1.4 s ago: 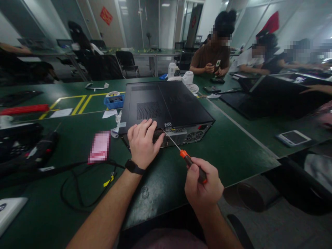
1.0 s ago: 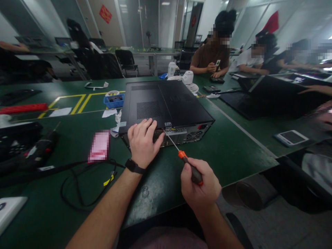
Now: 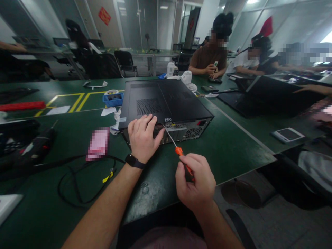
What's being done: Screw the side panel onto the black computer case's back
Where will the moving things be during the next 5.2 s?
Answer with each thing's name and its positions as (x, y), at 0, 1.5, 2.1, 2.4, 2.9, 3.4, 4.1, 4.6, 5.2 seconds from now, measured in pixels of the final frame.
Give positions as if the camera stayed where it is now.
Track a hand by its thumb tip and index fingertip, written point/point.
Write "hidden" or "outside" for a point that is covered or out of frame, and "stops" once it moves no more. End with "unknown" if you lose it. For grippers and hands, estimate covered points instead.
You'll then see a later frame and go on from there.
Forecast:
right hand: (181, 165)/(180, 159) (184, 162)/(186, 152) stops

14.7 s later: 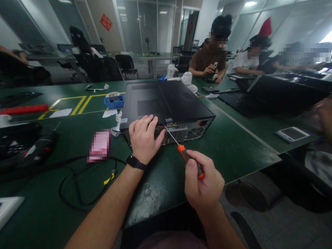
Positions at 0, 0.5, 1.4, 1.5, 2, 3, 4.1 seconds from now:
orange and black screwdriver: (182, 149) (182, 150) (181, 151) (181, 150) (181, 151) (179, 151) (175, 155)
left hand: (163, 130)/(159, 118) (163, 130)/(159, 118) (163, 130)/(160, 118) (163, 130)/(159, 118) (163, 130)/(159, 118) (175, 145)/(170, 155) (177, 164)/(188, 172)
right hand: (190, 161)/(188, 152) (190, 161)/(189, 152) (188, 161)/(186, 153) (186, 162)/(186, 153) (186, 161)/(186, 153) (185, 167)/(181, 152) (176, 89)/(174, 99)

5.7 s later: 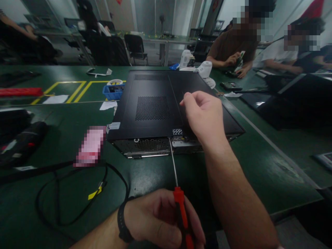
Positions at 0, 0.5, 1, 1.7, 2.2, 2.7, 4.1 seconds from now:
left hand: (177, 238)/(197, 237) (174, 246)/(191, 232) (179, 248)/(189, 236) outside/(191, 230) outside/(193, 239) outside/(200, 248) outside/(198, 240)

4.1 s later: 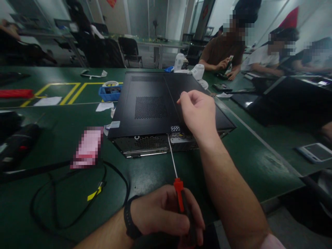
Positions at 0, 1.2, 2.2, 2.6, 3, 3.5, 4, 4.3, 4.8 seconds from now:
left hand: (186, 232)/(198, 225) (185, 233)/(202, 225) (184, 238)/(195, 224) (186, 237)/(195, 224) (188, 231)/(204, 224) (189, 232)/(205, 224) (189, 228)/(205, 223) (188, 229)/(196, 222) (190, 236)/(202, 226)

